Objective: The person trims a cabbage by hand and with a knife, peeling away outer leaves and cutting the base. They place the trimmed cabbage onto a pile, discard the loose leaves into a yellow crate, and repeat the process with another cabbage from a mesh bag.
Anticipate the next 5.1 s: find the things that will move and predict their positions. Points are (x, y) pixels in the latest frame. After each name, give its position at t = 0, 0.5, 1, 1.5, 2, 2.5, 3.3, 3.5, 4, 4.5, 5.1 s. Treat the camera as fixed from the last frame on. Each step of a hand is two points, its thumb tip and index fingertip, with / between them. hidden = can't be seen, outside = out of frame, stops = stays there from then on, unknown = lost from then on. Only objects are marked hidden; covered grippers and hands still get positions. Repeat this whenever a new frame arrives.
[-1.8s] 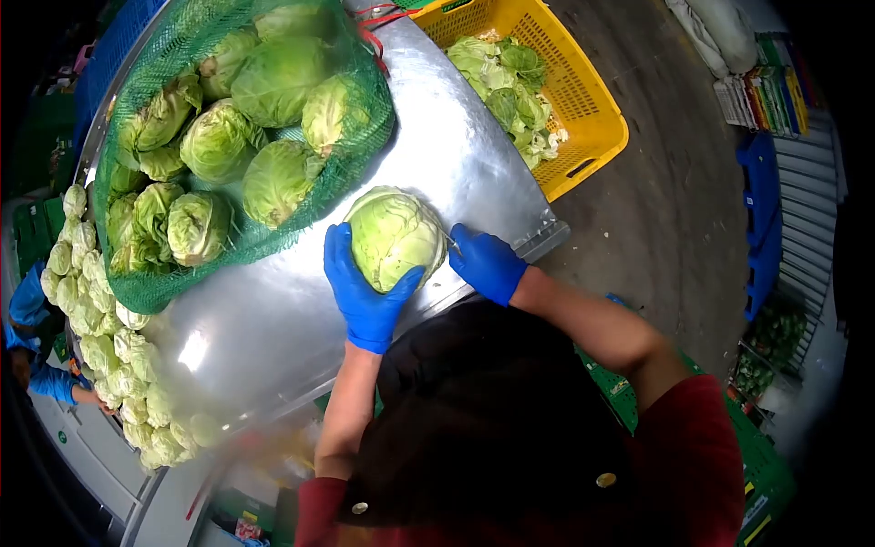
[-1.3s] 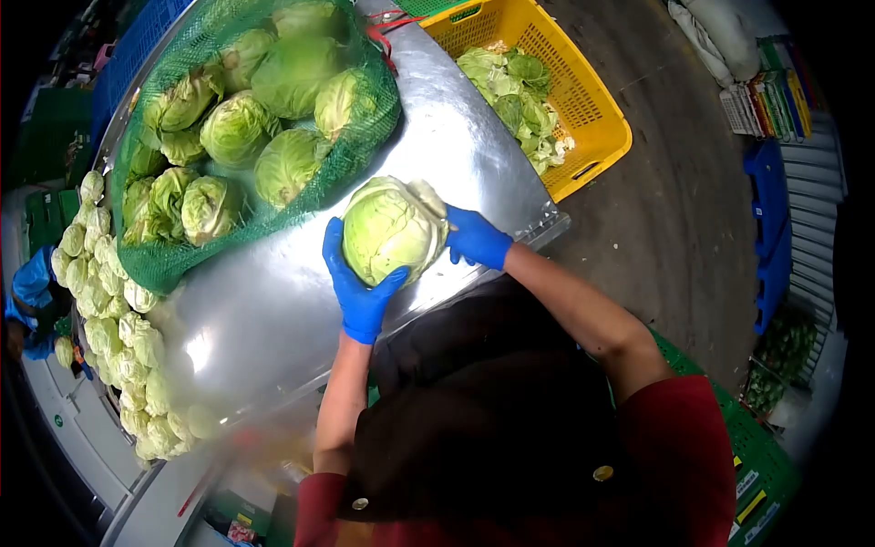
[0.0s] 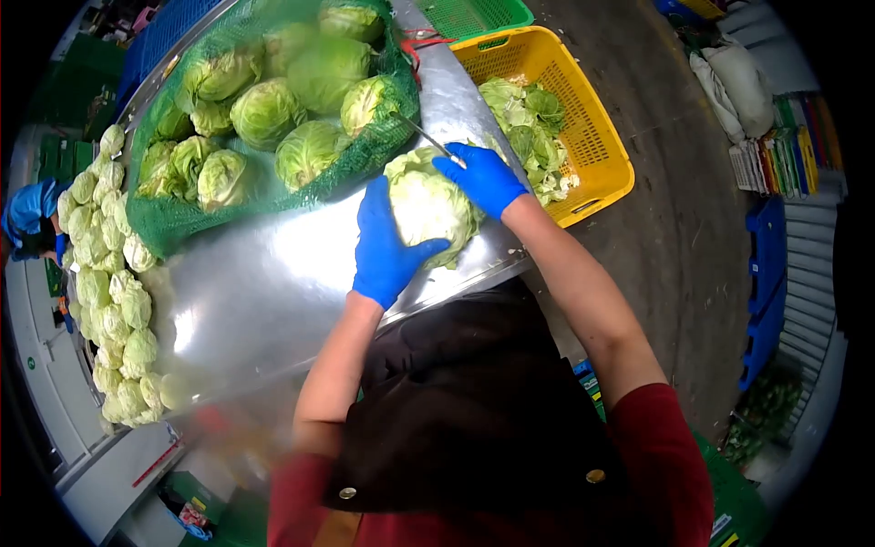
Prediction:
large pale green cabbage: (429, 205) (405, 230) (415, 200) (424, 206) (411, 227) (411, 222) (444, 175) (446, 175) (446, 213) (430, 208) (396, 221)
knife: (435, 142) (425, 168) (415, 198) hidden hidden hidden (457, 153) (444, 154) (478, 158) (504, 162) (470, 180)
bunch of green outer cabbage leaves: hidden (466, 191) (488, 175) (488, 175) (484, 191) (523, 207) (523, 207) (523, 207) (523, 207) (499, 224) (501, 217)
left hand: (445, 243)/(383, 180) (407, 265)/(367, 187) (450, 226)/(387, 175) (445, 239)/(375, 170) (424, 272)/(365, 198) (426, 255)/(361, 210) (469, 199)/(395, 152) (471, 205)/(404, 150) (471, 255)/(391, 201) (447, 249)/(379, 190) (413, 236)/(345, 212)
right hand: (439, 163)/(439, 148) (446, 174)/(467, 114) (436, 224)/(441, 170) (442, 189)/(452, 151) (504, 147)/(513, 155) (454, 205)/(461, 203) (481, 179)/(480, 132) (466, 170)/(463, 127) (478, 150)/(491, 134) (500, 204)/(502, 188) (449, 219)/(469, 181)

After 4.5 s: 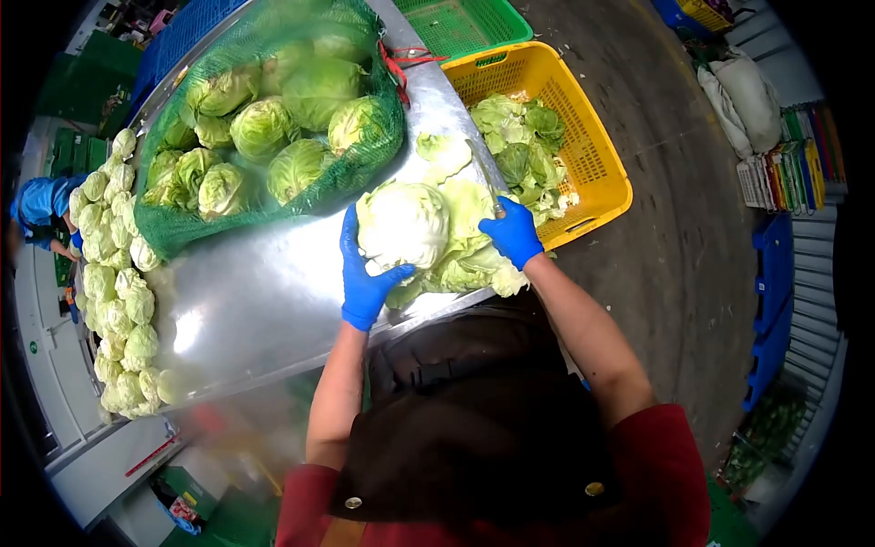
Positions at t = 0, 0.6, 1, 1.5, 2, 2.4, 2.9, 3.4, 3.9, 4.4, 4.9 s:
large pale green cabbage: (402, 227) (375, 238) (372, 249) (410, 230) (428, 213) (453, 231) (411, 252) (414, 248) (422, 221) (427, 212) (401, 240)
knife: (487, 181) (451, 198) (447, 191) (441, 180) (426, 194) hidden hidden hidden (436, 189) hidden hidden
bunch of green outer cabbage leaves: (472, 243) (474, 237) (498, 165) (523, 154) stops
bunch of pale cabbage leaves: hidden hidden hidden hidden hidden (460, 175) (457, 189) (497, 179) (491, 170) stops
left hand: (416, 267)/(356, 209) (390, 253)/(328, 228) (383, 276)/(328, 234) (430, 254)/(364, 210) (458, 234)/(393, 181) (473, 255)/(426, 195) (427, 286)/(368, 233) (405, 284)/(366, 211) (444, 244)/(374, 198) (445, 244)/(381, 197) (418, 270)/(357, 222)
right hand: (481, 223)/(486, 207) (429, 236)/(451, 199) (496, 160)/(503, 119) (434, 226)/(450, 195) (457, 211)/(457, 176) (470, 161)/(488, 165) (433, 235)/(476, 189) (448, 211)/(449, 162) (448, 216)/(463, 169) (436, 182)/(445, 168) (435, 211)/(468, 179)

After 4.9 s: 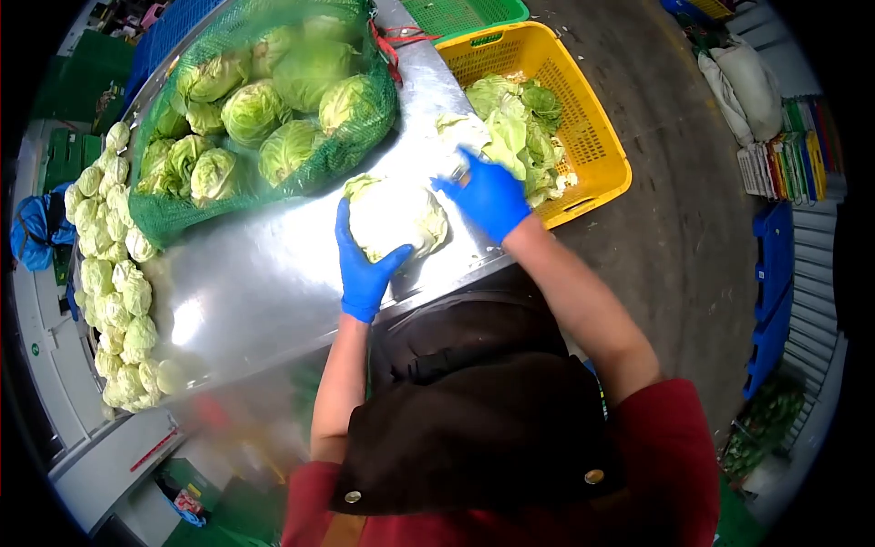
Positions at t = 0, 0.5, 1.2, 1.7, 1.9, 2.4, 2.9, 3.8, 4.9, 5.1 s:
large pale green cabbage: (394, 217) (396, 214) (397, 221) (415, 186) (412, 187) (414, 233) (390, 220) (361, 242) (420, 197) (420, 193)
knife: hidden hidden hidden (414, 174) (402, 164) (432, 166) (458, 169) (424, 176) (420, 180) (412, 172)
bunch of pale cabbage leaves: (481, 141) (481, 141) (481, 141) (481, 141) (481, 141) (436, 153) (434, 170) (435, 168) (519, 128) (519, 128)
left hand: (411, 248)/(349, 201) (406, 244)/(350, 191) (408, 260)/(350, 223) (435, 207)/(369, 164) (434, 204)/(368, 163) (420, 269)/(373, 203) (395, 261)/(352, 192) (359, 269)/(326, 226) (446, 220)/(387, 170) (445, 220)/(389, 168)
right hand: (427, 187)/(462, 155) (443, 216)/(441, 186) (408, 195)/(411, 164) (440, 197)/(442, 154) (430, 178)/(432, 152) (448, 151)/(467, 139) (461, 217)/(474, 222) (425, 187)/(429, 174) (447, 198)/(451, 166) (437, 188)/(442, 165)

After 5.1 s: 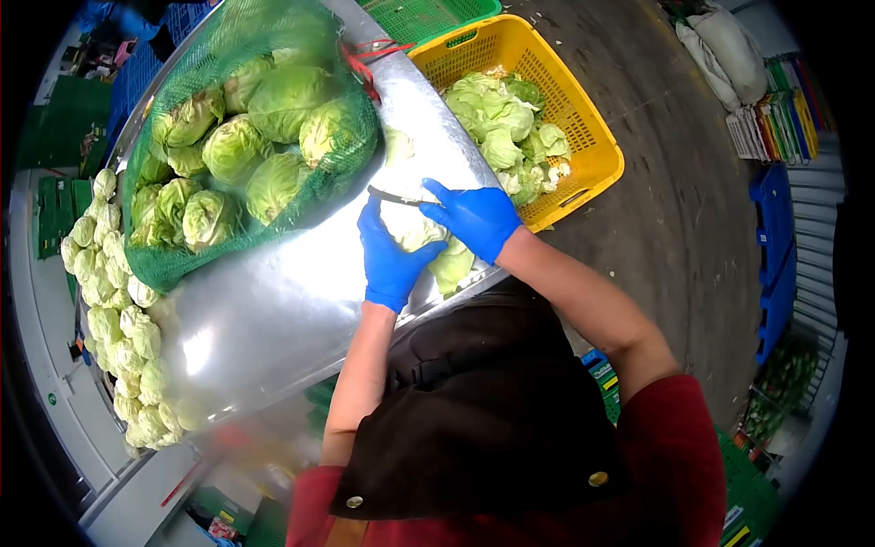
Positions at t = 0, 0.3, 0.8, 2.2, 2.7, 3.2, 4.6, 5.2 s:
large pale green cabbage: (412, 219) (413, 235) (429, 253) (392, 259) (367, 262) (347, 265) (124, 376) (111, 374)
knife: (401, 198) hidden hidden hidden (460, 178) (406, 150) (424, 147) (420, 165)
left hand: (441, 243)/(378, 196) (439, 265)/(374, 219) (452, 275)/(393, 230) (419, 288)/(352, 250) (357, 260)/(328, 253) (331, 269)/(335, 236) (131, 401)/(126, 384) (114, 375)/(113, 351)
right hand: (429, 213)/(430, 187) (432, 195)/(442, 184) (434, 187)/(452, 190) (432, 253)/(432, 222) (475, 217)/(480, 199) (411, 192)/(398, 180) (422, 174)/(419, 176) (414, 189)/(410, 193)

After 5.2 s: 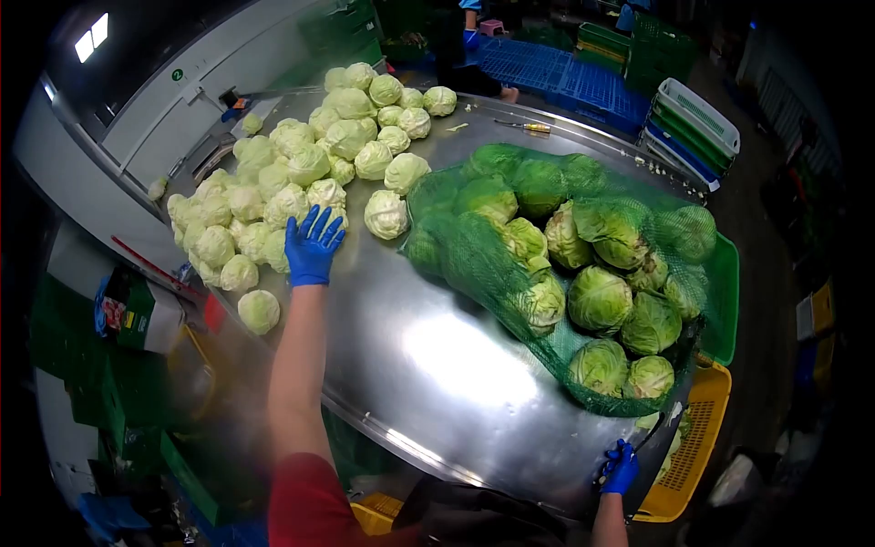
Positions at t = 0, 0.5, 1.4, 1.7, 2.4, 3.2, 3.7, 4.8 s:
small green cabbage: (599, 369) (599, 369) (600, 367) (607, 372) (574, 465) (613, 473) (612, 468) (595, 461)
knife: (645, 438) hidden hidden (622, 396) (626, 446) (626, 495) (620, 481) (650, 450)
left hand: (290, 216)/(317, 205) (506, 274)/(513, 260) (577, 347)/(577, 347) (581, 350)/(591, 345) (573, 484)/(546, 437) (608, 494)/(618, 443) (613, 484)/(613, 434) (591, 468)/(590, 436)
right hand: (628, 446)/(621, 443) (618, 447)/(615, 444) (618, 384)/(629, 363) (610, 400)/(626, 372) (593, 466)/(603, 447) (623, 497)/(626, 493) (617, 483)/(619, 482) (632, 477)/(641, 458)

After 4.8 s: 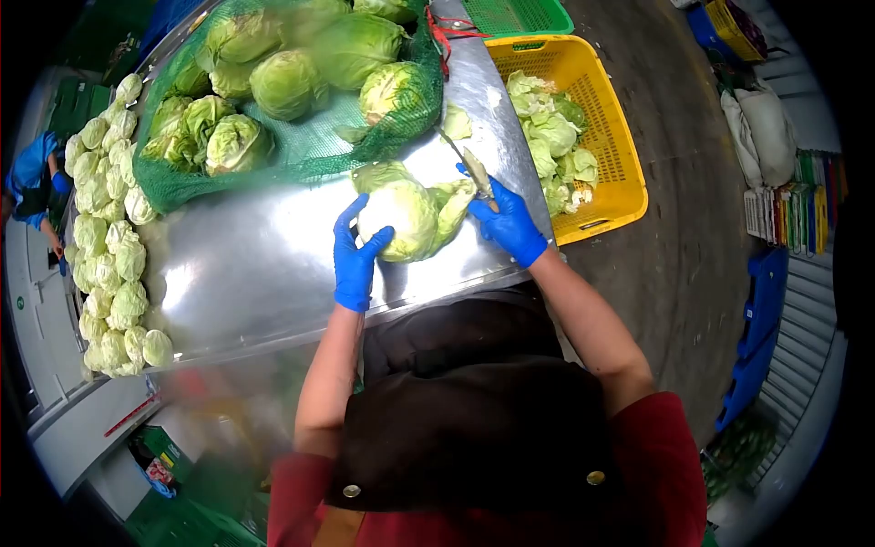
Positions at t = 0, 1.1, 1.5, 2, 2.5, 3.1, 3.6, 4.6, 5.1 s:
small green cabbage: (398, 220) (442, 222) (460, 213) (461, 220) (444, 232) (476, 214) (462, 233) (453, 215) (459, 207)
knife: (466, 160) (475, 185) (464, 195) hidden hidden hidden hidden hidden (459, 215)
left hand: (391, 232)/(362, 201) (465, 250)/(412, 185) (485, 231)/(422, 174) (479, 243)/(423, 187) (442, 264)/(404, 196) (488, 247)/(446, 183) (464, 264)/(442, 188) (485, 237)/(416, 182) (486, 234)/(419, 178)
right hand: (472, 205)/(466, 176) (461, 228)/(467, 199) (484, 224)/(498, 181) (490, 183)/(499, 182) (455, 217)/(456, 179) (493, 191)/(497, 178) (486, 203)/(491, 153) (485, 199)/(498, 185) (487, 243)/(500, 195)

